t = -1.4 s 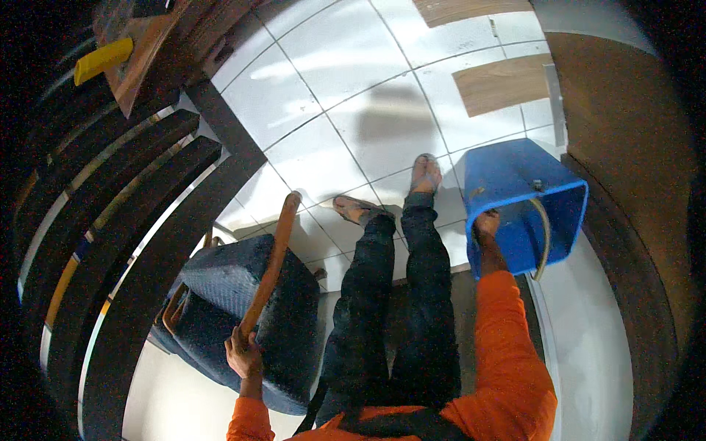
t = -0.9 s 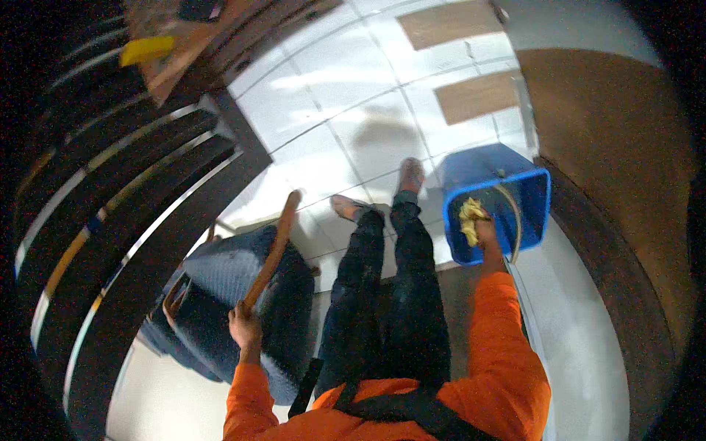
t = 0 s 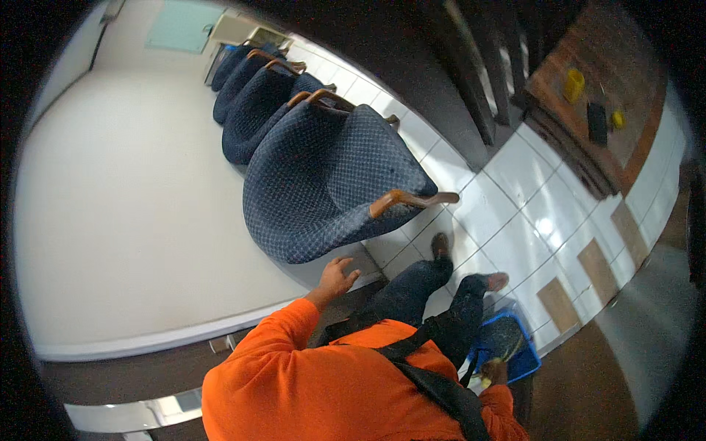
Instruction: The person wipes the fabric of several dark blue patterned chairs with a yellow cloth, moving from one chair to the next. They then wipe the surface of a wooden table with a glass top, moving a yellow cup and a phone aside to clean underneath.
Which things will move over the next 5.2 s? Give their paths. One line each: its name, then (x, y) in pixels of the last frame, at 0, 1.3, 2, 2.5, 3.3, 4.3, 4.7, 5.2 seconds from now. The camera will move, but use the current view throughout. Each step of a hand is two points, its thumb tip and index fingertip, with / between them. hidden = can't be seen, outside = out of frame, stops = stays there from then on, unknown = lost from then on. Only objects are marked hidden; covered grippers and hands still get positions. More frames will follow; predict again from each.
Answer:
yellow cloth: (487, 375) (277, 193) (274, 176) (313, 81) (270, 236) (250, 205) (310, 272) (378, 189)
left hand: (358, 274)/(352, 260) (244, 187)/(257, 183) (256, 166)/(267, 171) (291, 258)/(281, 269) (292, 280)/(311, 275) (340, 314)/(360, 315) (352, 319)/(370, 322) (348, 311)/(365, 313)
right hand: (496, 360)/(498, 359) (300, 174)/(297, 176) (272, 143)/(273, 161) (301, 96)/(318, 93) (287, 250)/(279, 256) (259, 225)/(251, 222) (322, 266)/(320, 268) (376, 190)/(377, 191)

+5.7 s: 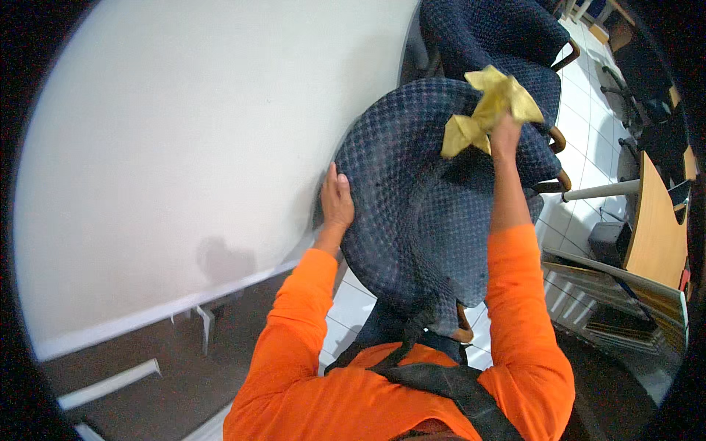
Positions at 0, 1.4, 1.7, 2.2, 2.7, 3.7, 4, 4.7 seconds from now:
yellow cloth: (492, 106) (511, 119) (382, 150) (418, 111) (423, 272) (427, 192) (488, 211) (458, 204)
left hand: (344, 177)/(331, 164) (365, 159)/(346, 143) (344, 160)/(346, 149) (346, 156)/(343, 145) (346, 156)/(340, 146) stops
right hand: (501, 105)/(501, 97) (484, 116)/(502, 106) (369, 189)/(364, 162) (413, 130)/(424, 107) (429, 290)/(422, 280) (412, 207)/(415, 193) (511, 200)/(503, 196) (481, 188)/(477, 186)

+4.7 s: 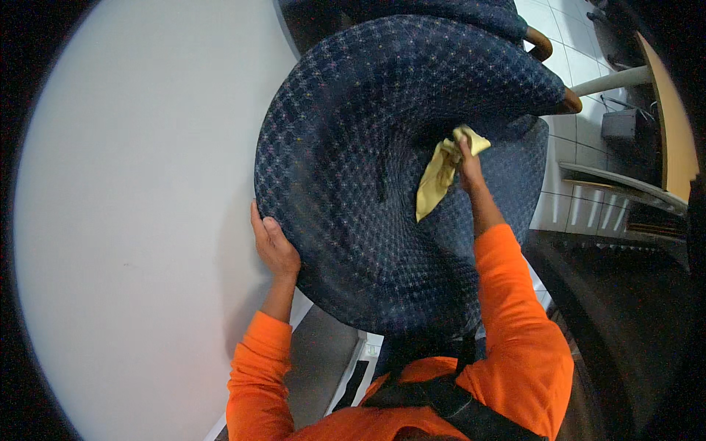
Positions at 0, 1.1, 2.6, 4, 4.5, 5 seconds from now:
yellow cloth: (443, 168) (434, 139) (459, 250) (498, 120) (447, 185) (403, 191)
left hand: (267, 220)/(254, 202) (272, 214)/(261, 199) (278, 208)/(258, 197) (291, 200)/(269, 189) (274, 214)/(252, 204) (279, 209)/(258, 198)
right hand: (463, 137)/(458, 134) (427, 147)/(431, 134) (460, 260)/(466, 262) (480, 117)/(495, 109) (462, 172)/(453, 169) (408, 217)/(404, 201)

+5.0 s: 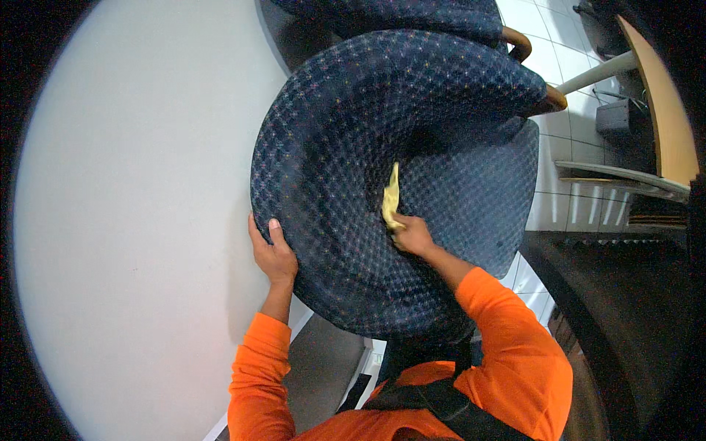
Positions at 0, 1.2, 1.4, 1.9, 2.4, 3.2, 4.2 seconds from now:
yellow cloth: (392, 201) (483, 111) (371, 154) (467, 112) (411, 258) (464, 242) (395, 216)
left hand: (273, 222)/(253, 213) (271, 223)/(249, 215) (269, 224)/(248, 218) (276, 217)/(256, 211) (276, 219)/(252, 212) (283, 209)/(259, 202) (272, 219)/(251, 211)
right hand: (398, 225)/(394, 210) (449, 115)/(463, 105) (360, 184)/(354, 154) (438, 113)/(449, 101) (417, 262)/(413, 259) (463, 232)/(459, 227) (389, 229)/(385, 216)

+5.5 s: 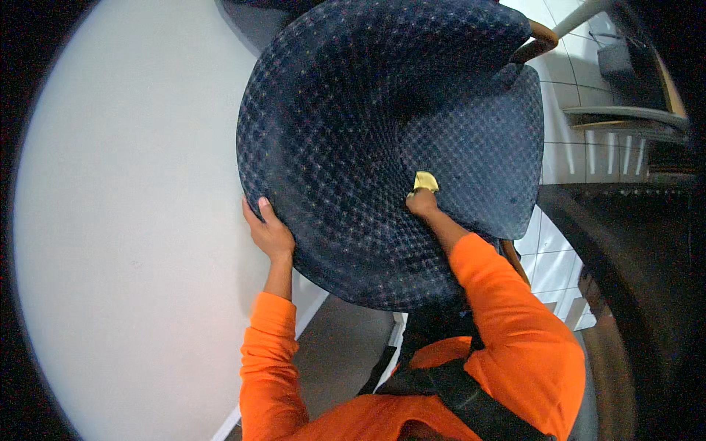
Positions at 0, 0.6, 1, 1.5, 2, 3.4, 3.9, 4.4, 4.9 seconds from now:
yellow cloth: (425, 183) (379, 214) (434, 218) (480, 221) (466, 228) (445, 185) (418, 107) (504, 78) (470, 86)
left hand: (261, 200)/(245, 197) (255, 206)/(240, 203) (252, 206)/(236, 204) (257, 197)/(242, 195) (257, 200)/(242, 197) (257, 208)/(244, 204) (251, 211)/(240, 206) (246, 212)/(238, 205) (243, 215)/(235, 209)
right hand: (401, 198)/(410, 194) (390, 220)/(391, 220) (442, 234)/(437, 226) (471, 237)/(474, 232) (458, 238)/(467, 231) (452, 188)/(454, 181) (431, 130)/(418, 119) (515, 87)/(514, 79) (463, 110)/(457, 101)

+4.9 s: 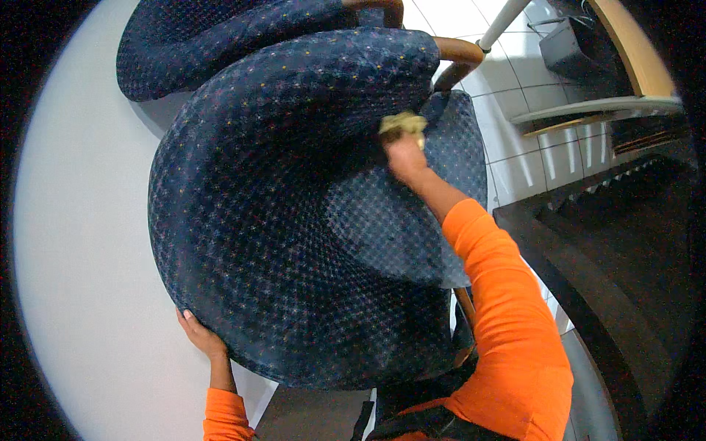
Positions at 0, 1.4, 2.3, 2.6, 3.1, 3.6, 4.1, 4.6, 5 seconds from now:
yellow cloth: (403, 127) (487, 148) (453, 101) (476, 248) (444, 109) (387, 151) (442, 251) (423, 264) (347, 214)
right hand: (398, 156)/(391, 147) (479, 162)/(485, 162) (453, 123)/(450, 103) (475, 275)/(472, 258) (449, 133)/(442, 110) (403, 159)/(389, 143) (456, 245)/(449, 234) (440, 273)/(428, 269) (341, 205)/(337, 198)

